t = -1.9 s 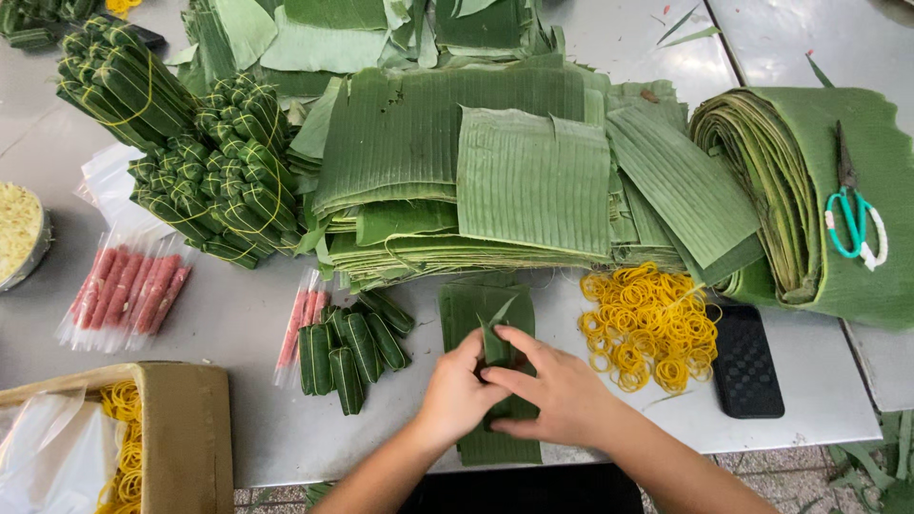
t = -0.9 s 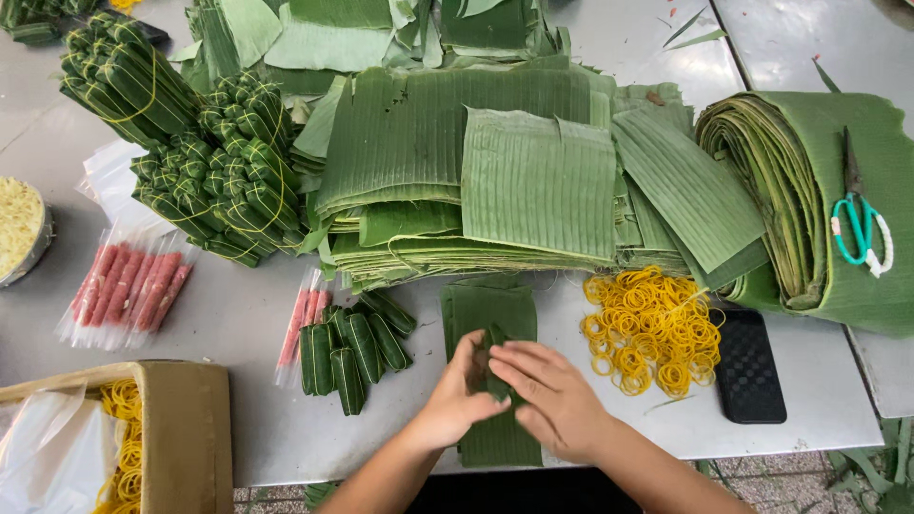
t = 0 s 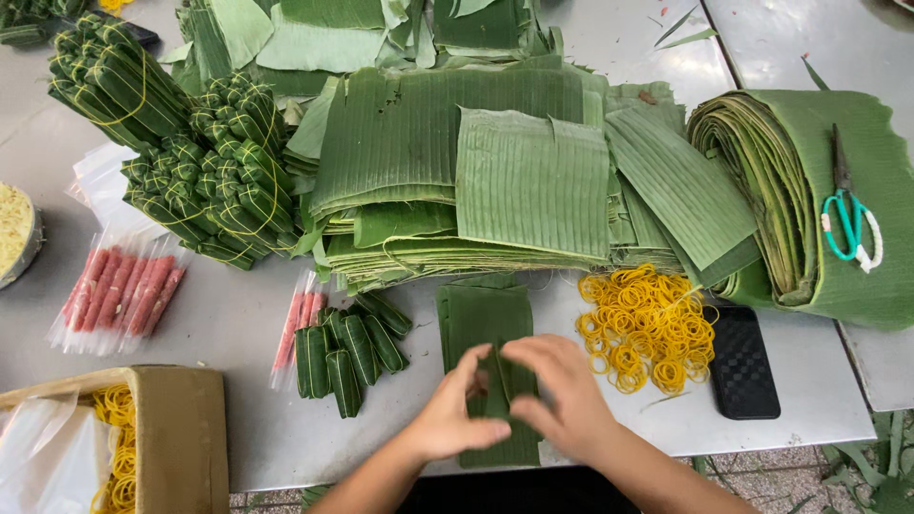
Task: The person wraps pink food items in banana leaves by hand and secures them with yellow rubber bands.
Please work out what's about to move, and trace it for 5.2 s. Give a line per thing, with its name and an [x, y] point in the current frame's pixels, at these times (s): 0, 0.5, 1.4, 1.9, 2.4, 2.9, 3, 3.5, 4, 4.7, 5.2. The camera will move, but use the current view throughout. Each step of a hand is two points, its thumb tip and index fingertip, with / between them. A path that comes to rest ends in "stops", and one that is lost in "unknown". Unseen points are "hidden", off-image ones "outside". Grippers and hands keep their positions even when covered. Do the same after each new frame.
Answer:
folded banana leaf parcel: [497, 385] [524, 393] [518, 379] [529, 402] [482, 333] [464, 361] [491, 396] [493, 370] [486, 427] [331, 344] [323, 348]
yellow rubber band: hidden hidden hidden [539, 338] [482, 340] [515, 371] [494, 401] [491, 372] [480, 421] hidden hidden
pale green banana leaf sheet: [533, 183] [533, 183] [533, 183] [533, 183] [533, 183] [533, 183] [533, 183] [533, 183] [533, 183] [519, 199] [441, 285]
left hand: [506, 429]/[495, 350] [506, 435]/[527, 365] [531, 431]/[502, 328] [528, 457]/[517, 352] [494, 373]/[473, 295] [510, 384]/[421, 313] [530, 416]/[453, 372] [511, 404]/[477, 315] [480, 492]/[499, 366] [348, 387]/[317, 319] [420, 316]/[433, 300]
right hand: [509, 404]/[509, 365] [539, 377]/[526, 369] [607, 305]/[609, 296] [554, 326]/[545, 341] [497, 383]/[506, 378] [602, 352]/[574, 367] [547, 352]/[514, 333] [510, 412]/[503, 371] [517, 385]/[502, 391] [553, 261]/[542, 233] [526, 360]/[522, 338]

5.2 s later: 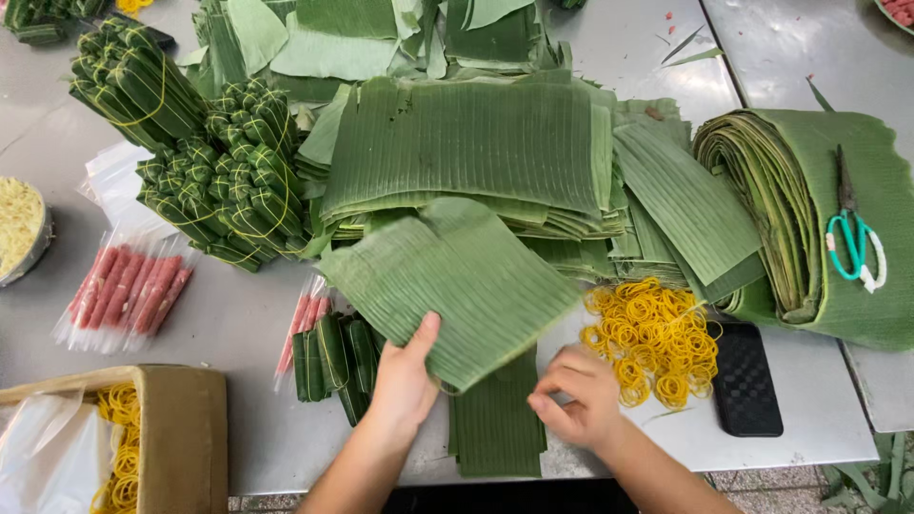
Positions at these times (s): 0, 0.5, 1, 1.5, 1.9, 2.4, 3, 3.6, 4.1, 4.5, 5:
pale green banana leaf sheet: [450, 290] [483, 331] [414, 338] [474, 339] [500, 346] [531, 356] [502, 413] [499, 391] [495, 376] stops
left hand: [428, 320]/[441, 305] [381, 323]/[400, 324] [424, 342]/[427, 323] [478, 352]/[485, 339] [492, 357]/[508, 373] [514, 412]/[531, 386] [518, 399]/[530, 393] [421, 385]/[415, 364] [308, 319]/[293, 318] [311, 314]/[297, 312] [313, 313]/[300, 311]
right hand: [533, 367]/[529, 344] [588, 397]/[548, 390] [534, 419]/[536, 442] [623, 452]/[616, 421] [584, 416]/[579, 420] [524, 369]/[526, 313] [513, 406]/[517, 377] [516, 387]/[511, 362] [493, 429]/[473, 395] [489, 428]/[480, 395] [489, 430]/[480, 396]

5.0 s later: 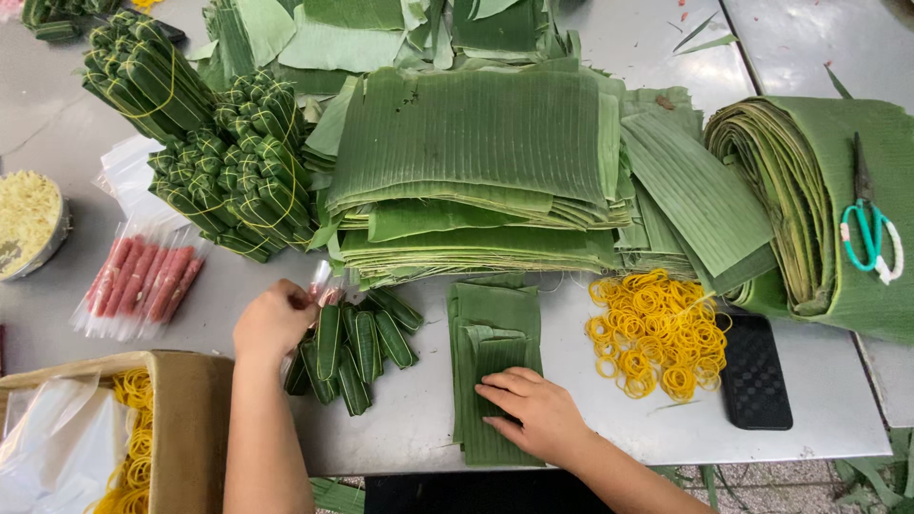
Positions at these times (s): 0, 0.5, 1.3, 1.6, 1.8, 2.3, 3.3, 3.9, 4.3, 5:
pale green banana leaf sheet: [498, 368] [501, 374] [501, 365] [499, 355] [503, 353] [506, 356] [507, 369] [508, 363] [501, 347] [504, 409]
pink sausage in plastic sleeve: [317, 286] [482, 367] [504, 382] hidden hidden hidden [511, 387] hidden hidden hidden
left hand: [314, 306]/[302, 304] [458, 356]/[471, 350] [489, 428]/[489, 383] [495, 369]/[488, 356] [494, 391]/[498, 371] [492, 391]/[491, 372] [486, 413]/[504, 383] [500, 392]/[492, 381] [496, 364]/[493, 351] [491, 450]/[496, 427]
right hand: [489, 422]/[480, 389] [515, 385]/[508, 391] [525, 421]/[520, 385] [517, 390]/[508, 368] [513, 389]/[514, 367] [518, 373]/[524, 343] [522, 398]/[526, 376] [512, 405]/[514, 379] [511, 366]/[509, 349] [514, 434]/[508, 404]

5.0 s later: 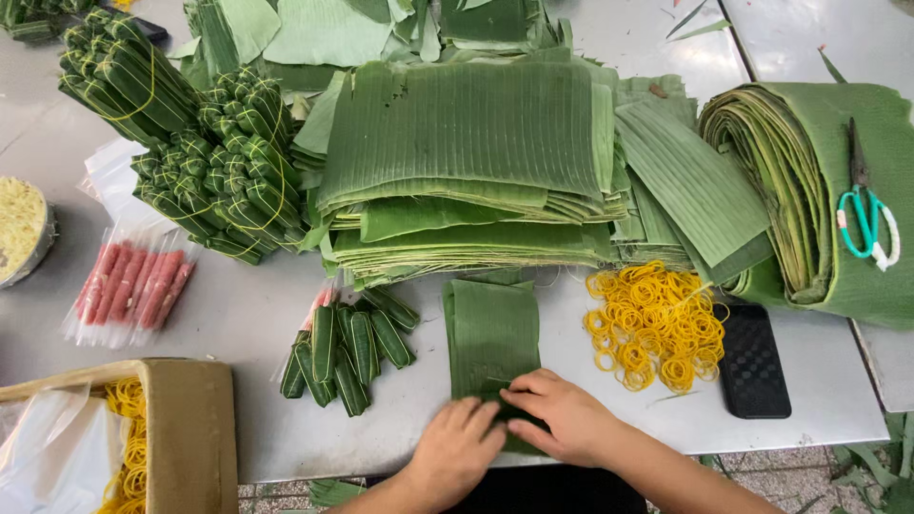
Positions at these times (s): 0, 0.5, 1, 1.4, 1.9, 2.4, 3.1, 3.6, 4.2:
pale green banana leaf sheet: [503, 404] [495, 385] hidden hidden hidden hidden hidden hidden hidden
dark green banana leaf strip: [496, 364] [494, 353] [496, 345] [493, 336] [490, 310] [484, 317] [519, 377] [498, 389] [509, 419]
left hand: [490, 445]/[495, 422] [496, 378]/[490, 367] [491, 379]/[490, 362] [488, 367]/[486, 345] [487, 333]/[484, 311] [491, 330]/[480, 298] [509, 377]/[520, 351] [514, 433]/[502, 346] [497, 403]/[553, 390]
right hand: [513, 429]/[507, 399] [510, 411]/[505, 378] [506, 385]/[514, 363] [504, 366]/[507, 342] [508, 338]/[502, 314] [511, 333]/[504, 297] [521, 440]/[513, 359] [507, 424]/[498, 361] [506, 415]/[502, 395]

